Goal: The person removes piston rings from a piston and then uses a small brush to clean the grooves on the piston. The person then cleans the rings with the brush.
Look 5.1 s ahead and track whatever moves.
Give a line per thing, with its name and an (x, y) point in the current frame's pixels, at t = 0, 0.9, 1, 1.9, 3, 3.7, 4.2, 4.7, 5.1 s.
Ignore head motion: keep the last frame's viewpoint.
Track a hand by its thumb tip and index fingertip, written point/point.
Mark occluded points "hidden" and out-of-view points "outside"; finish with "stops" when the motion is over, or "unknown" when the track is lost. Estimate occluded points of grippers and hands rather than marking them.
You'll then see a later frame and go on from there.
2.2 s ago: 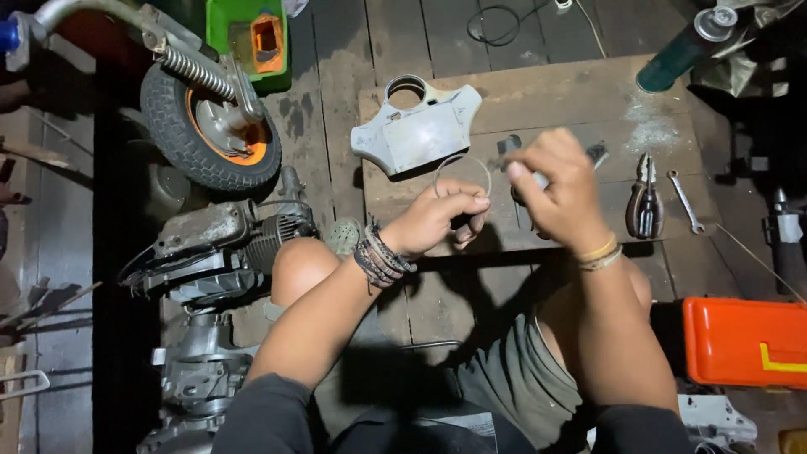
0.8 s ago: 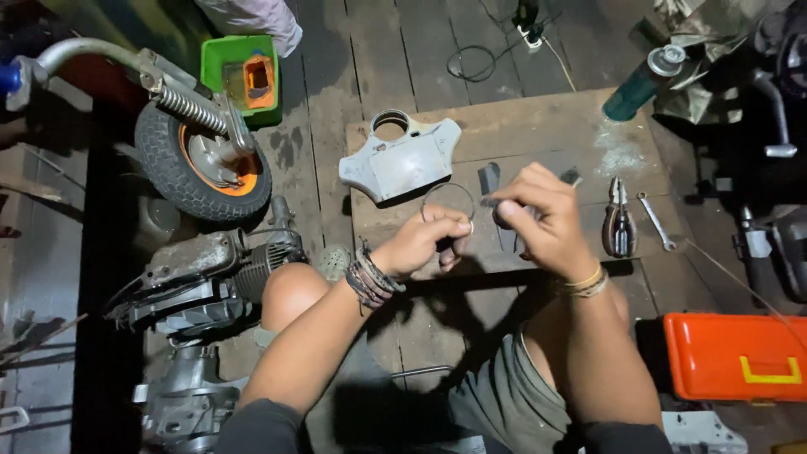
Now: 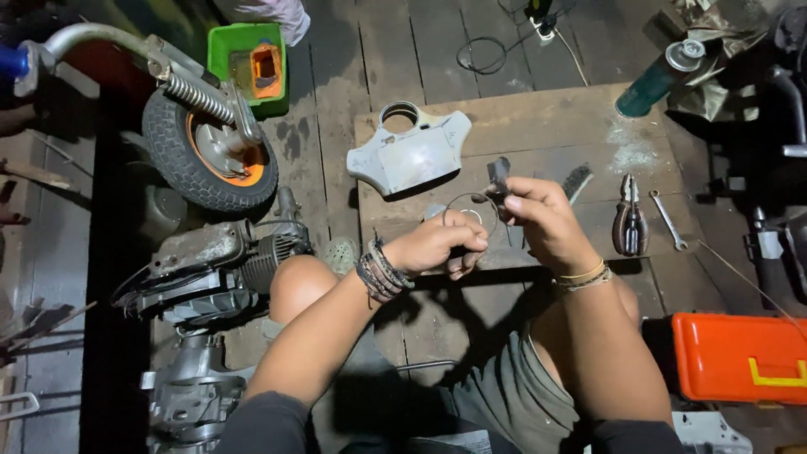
thin metal piston ring: (470, 218) (458, 189) (457, 195) (453, 199) (485, 206) (487, 208) (474, 198) (461, 196) (457, 197)
small red-handled brush: (504, 198) (506, 189) (507, 182) (494, 204) (530, 218) (556, 216) (518, 199) (530, 188) (517, 212)
left hand: (484, 242)/(471, 263) (478, 208)/(482, 235) (477, 212)/(480, 242) (474, 221)/(471, 254) (499, 220)/(487, 245) (499, 226)/(488, 252) (496, 217)/(491, 236) (481, 218)/(476, 246) (479, 220)/(474, 245)
right hand: (511, 199)/(494, 201) (513, 183)/(487, 183) (513, 175)/(497, 177) (496, 202)/(480, 196) (538, 216)/(517, 214) (566, 205)/(548, 208) (505, 198)/(500, 207) (537, 187)/(515, 166) (518, 216)/(499, 199)

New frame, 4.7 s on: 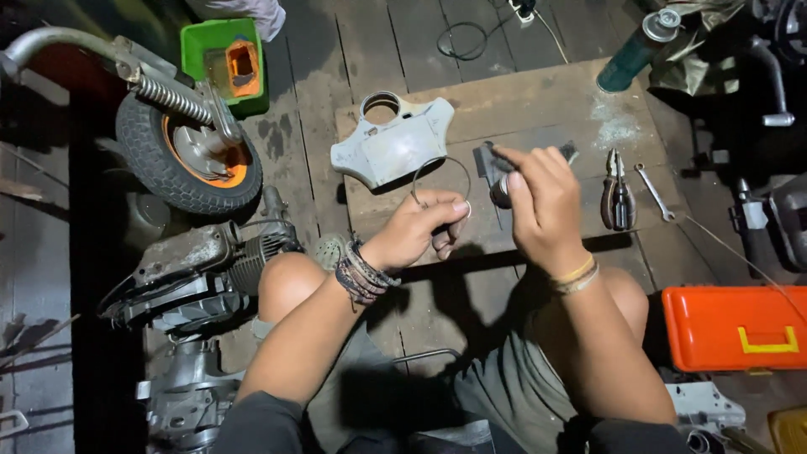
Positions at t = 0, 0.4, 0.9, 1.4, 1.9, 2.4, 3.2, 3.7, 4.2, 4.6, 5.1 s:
thin metal piston ring: (443, 184) (439, 186) (461, 209) (461, 177) (461, 178) (472, 189) (454, 174) (458, 179) (458, 188) (461, 186) (474, 193)
small red-handled brush: (511, 172) (499, 197) (501, 195) (514, 184) (498, 193) (519, 184) (526, 179) (505, 178) (515, 177) stops
left hand: (464, 205)/(461, 233) (462, 207)/(459, 233) (473, 236)/(467, 254) (468, 196)/(465, 226) (468, 200)/(463, 230) (477, 211)/(471, 233) (462, 190)/(464, 215) (464, 198)/(465, 224) (462, 196)/(461, 225) (465, 198)/(463, 226) (494, 222)/(474, 157)
right hand: (517, 170)/(495, 151) (500, 200)/(481, 185) (488, 199)/(479, 208) (511, 183)/(496, 189) (497, 192)/(488, 188) (500, 183)/(502, 196) (526, 181)/(512, 155) (503, 178)/(493, 165) (515, 176)/(499, 162) (529, 159)/(511, 178) (502, 177)/(500, 188)

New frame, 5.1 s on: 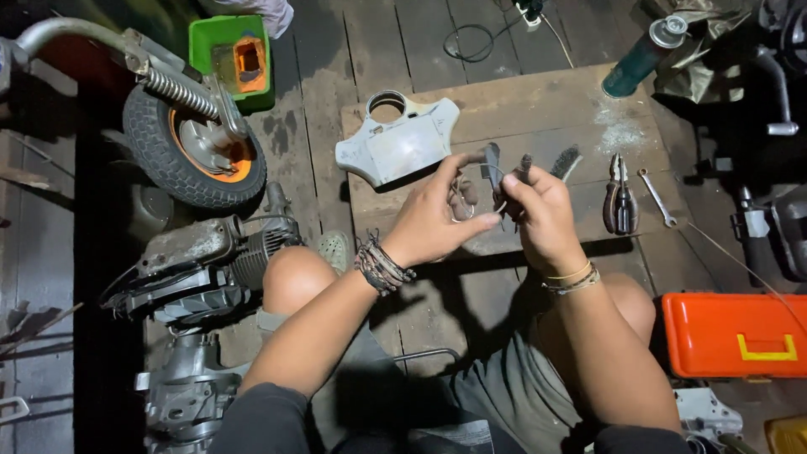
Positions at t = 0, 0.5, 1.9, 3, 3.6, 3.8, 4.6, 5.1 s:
thin metal piston ring: (479, 192) (476, 201) (461, 207) (448, 198) (448, 195) (449, 196) (444, 201) (450, 198)
small red-handled brush: (526, 177) (522, 186) (512, 187) (514, 179) (501, 188) (525, 178) (500, 201) (521, 177)
left hand: (498, 220)/(480, 156) (501, 233)/(491, 165) (486, 231)/(467, 182) (473, 223)/(457, 170) (469, 217)/(457, 171) (469, 219)/(457, 173) (463, 226)/(453, 182) (470, 221)/(455, 178)
right hand: (507, 177)/(504, 188) (501, 185)/(505, 199) (519, 190)/(495, 176) (511, 172)/(513, 167) (502, 183)/(497, 183) (523, 172)/(518, 170) (494, 195)/(490, 188) (509, 178)/(510, 173)

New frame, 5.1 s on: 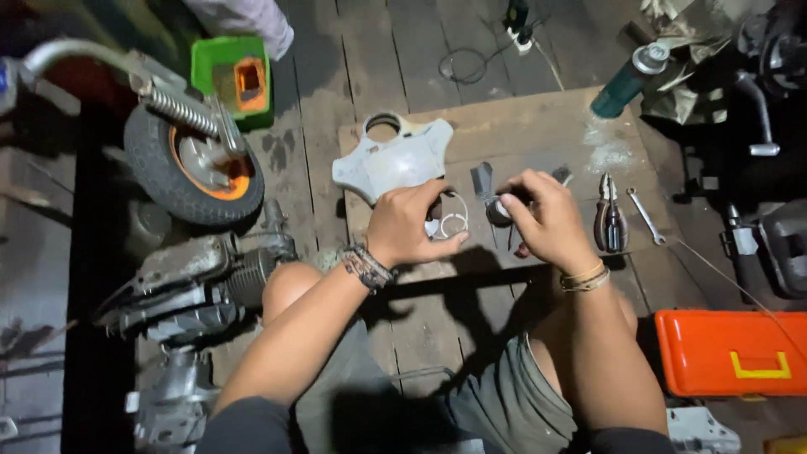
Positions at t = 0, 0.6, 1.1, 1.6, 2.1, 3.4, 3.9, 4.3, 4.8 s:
thin metal piston ring: (445, 214) (452, 220) (448, 219) (447, 218) (457, 228) (451, 222) stops
small red-handled brush: (514, 194) (499, 204) (524, 194) (492, 212) (523, 201) (516, 197) (518, 201) (497, 212) (522, 197)
left hand: (465, 237)/(450, 195) (477, 239)/(462, 198) (470, 241)/(454, 197) (471, 236)/(458, 196) (478, 252)/(467, 201) (471, 245)/(457, 199) stops
right hand: (503, 195)/(503, 190) (489, 208)/(489, 204) (510, 184)/(507, 181) (482, 209)/(478, 203) (510, 195)/(504, 191) (499, 192)/(496, 188) (505, 196)/(501, 191) (487, 209)/(484, 205) (507, 190)/(504, 183)

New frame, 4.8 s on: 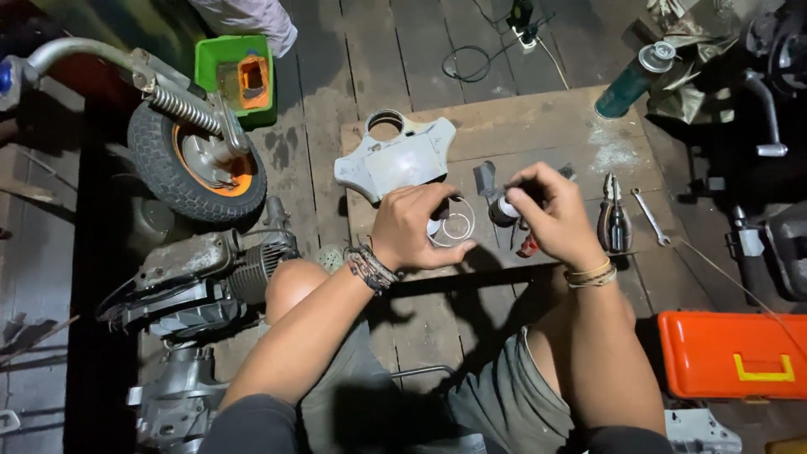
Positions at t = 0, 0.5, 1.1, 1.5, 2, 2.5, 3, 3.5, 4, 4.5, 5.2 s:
thin metal piston ring: (451, 219) (453, 219) (458, 220) (454, 216) (457, 220) (452, 215) (451, 211) (453, 205) (451, 209) (456, 207) (461, 205)
small red-handled brush: (525, 197) (501, 208) (512, 203) (504, 211) (523, 194) (506, 203) (504, 201) (525, 194) (499, 210) (521, 196) (506, 195)
left hand: (472, 244)/(459, 196) (472, 241)/(461, 195) (478, 242)/(464, 195) (474, 239)/(460, 194) (480, 243)/(463, 196) (475, 236)/(457, 193) (477, 229)/(459, 187) (476, 228)/(456, 183) (475, 228)/(457, 183) (477, 229)/(458, 185) (486, 230)/(463, 175)
right hand: (509, 189)/(507, 183) (492, 207)/(489, 200) (498, 202)/(497, 194) (491, 211)/(491, 201) (510, 188)/(507, 183) (496, 202)/(494, 195) (491, 203)/(489, 195) (515, 190)/(512, 183) (494, 210)/(488, 200) (511, 192)/(505, 187) (512, 198)/(495, 190)

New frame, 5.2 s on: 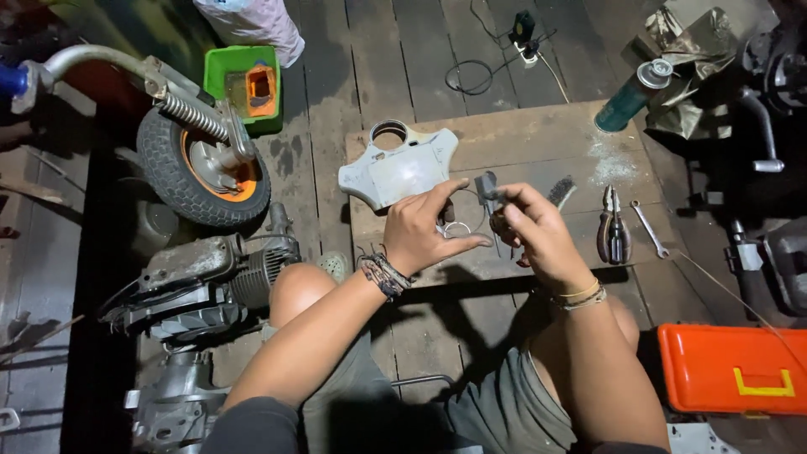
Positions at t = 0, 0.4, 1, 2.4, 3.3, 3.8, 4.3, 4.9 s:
thin metal piston ring: (463, 213) (468, 220) (458, 228) (454, 230) (450, 229) (451, 229) (456, 232) (468, 214)
small red-handled brush: (507, 204) (506, 214) (512, 213) (505, 215) (501, 221) (514, 210) (511, 214) (513, 218)
left hand: (487, 238)/(465, 183) (490, 249)/(467, 193) (483, 252)/(455, 215) (479, 255)/(451, 218) (476, 252)/(447, 218) (477, 253)/(446, 219) (481, 257)/(454, 220) (489, 246)/(467, 176)
right hand: (513, 207)/(496, 199) (486, 217)/(487, 223) (492, 218)/(489, 221) (499, 208)/(488, 208) (490, 219)/(485, 220) (506, 206)/(499, 205) (495, 217)/(491, 208) (488, 212)/(487, 222)

